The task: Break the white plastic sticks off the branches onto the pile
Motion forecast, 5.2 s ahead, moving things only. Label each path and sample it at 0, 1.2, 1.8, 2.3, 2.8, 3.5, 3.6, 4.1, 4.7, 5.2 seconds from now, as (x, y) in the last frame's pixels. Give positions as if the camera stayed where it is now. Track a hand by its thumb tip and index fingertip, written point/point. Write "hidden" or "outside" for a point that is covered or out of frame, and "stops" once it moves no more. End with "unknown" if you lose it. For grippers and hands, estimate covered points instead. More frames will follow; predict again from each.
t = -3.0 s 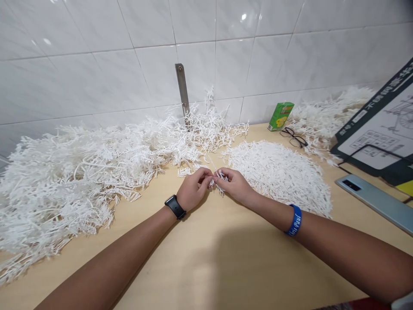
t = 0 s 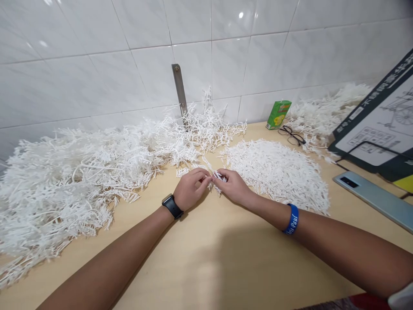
left hand: (212, 178)/(210, 185) (209, 177)/(213, 174) (213, 181)/(217, 176) (211, 180)/(216, 175) (209, 179)/(214, 176) (209, 176)/(207, 187) (209, 176)/(206, 188) (208, 172)/(199, 189) (200, 165)/(195, 184) (209, 176)/(210, 186)
right hand: (211, 178)/(221, 184) (212, 175)/(216, 181) (213, 176)/(219, 181) (213, 176)/(218, 181) (213, 178)/(216, 181) (212, 179)/(218, 183) (212, 179)/(218, 183) (212, 180)/(216, 184) (212, 179)/(217, 185) (217, 171)/(218, 176)

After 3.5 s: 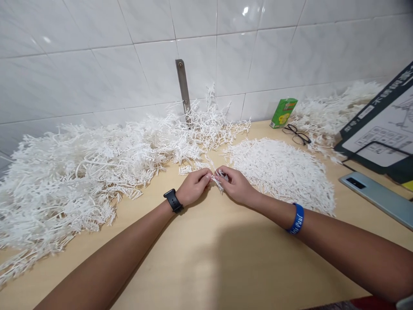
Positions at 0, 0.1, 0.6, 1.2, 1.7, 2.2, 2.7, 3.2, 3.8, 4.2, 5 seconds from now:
left hand: (212, 174)/(211, 185) (212, 174)/(209, 186) (212, 171)/(202, 187) (204, 163)/(198, 182) (213, 174)/(213, 184) (215, 178)/(214, 174) (214, 177)/(216, 176) (211, 177)/(213, 179) (211, 176)/(206, 187) (208, 171)/(202, 186) (214, 174)/(218, 168)
right hand: (216, 177)/(222, 182) (216, 177)/(221, 182) (216, 179)/(220, 183) (215, 178)/(220, 183) (221, 170)/(222, 175) (218, 173)/(223, 179) (218, 173)/(223, 180) (216, 176)/(222, 182) (216, 178)/(221, 183) (215, 178)/(220, 183) (218, 171)/(223, 178)

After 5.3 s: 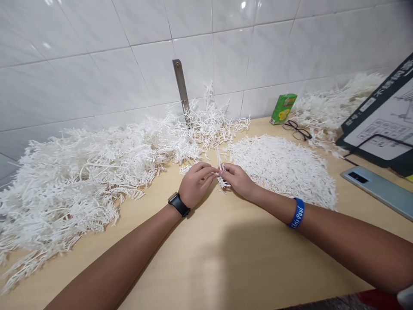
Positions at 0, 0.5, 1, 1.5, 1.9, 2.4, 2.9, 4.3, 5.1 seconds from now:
left hand: (214, 175)/(219, 172) (211, 173)/(214, 172) (212, 175)/(216, 174) (214, 176)/(216, 175) (214, 175)/(214, 176) (214, 174)/(213, 184) (215, 173)/(213, 183) (214, 174)/(215, 175) (215, 177)/(217, 175)

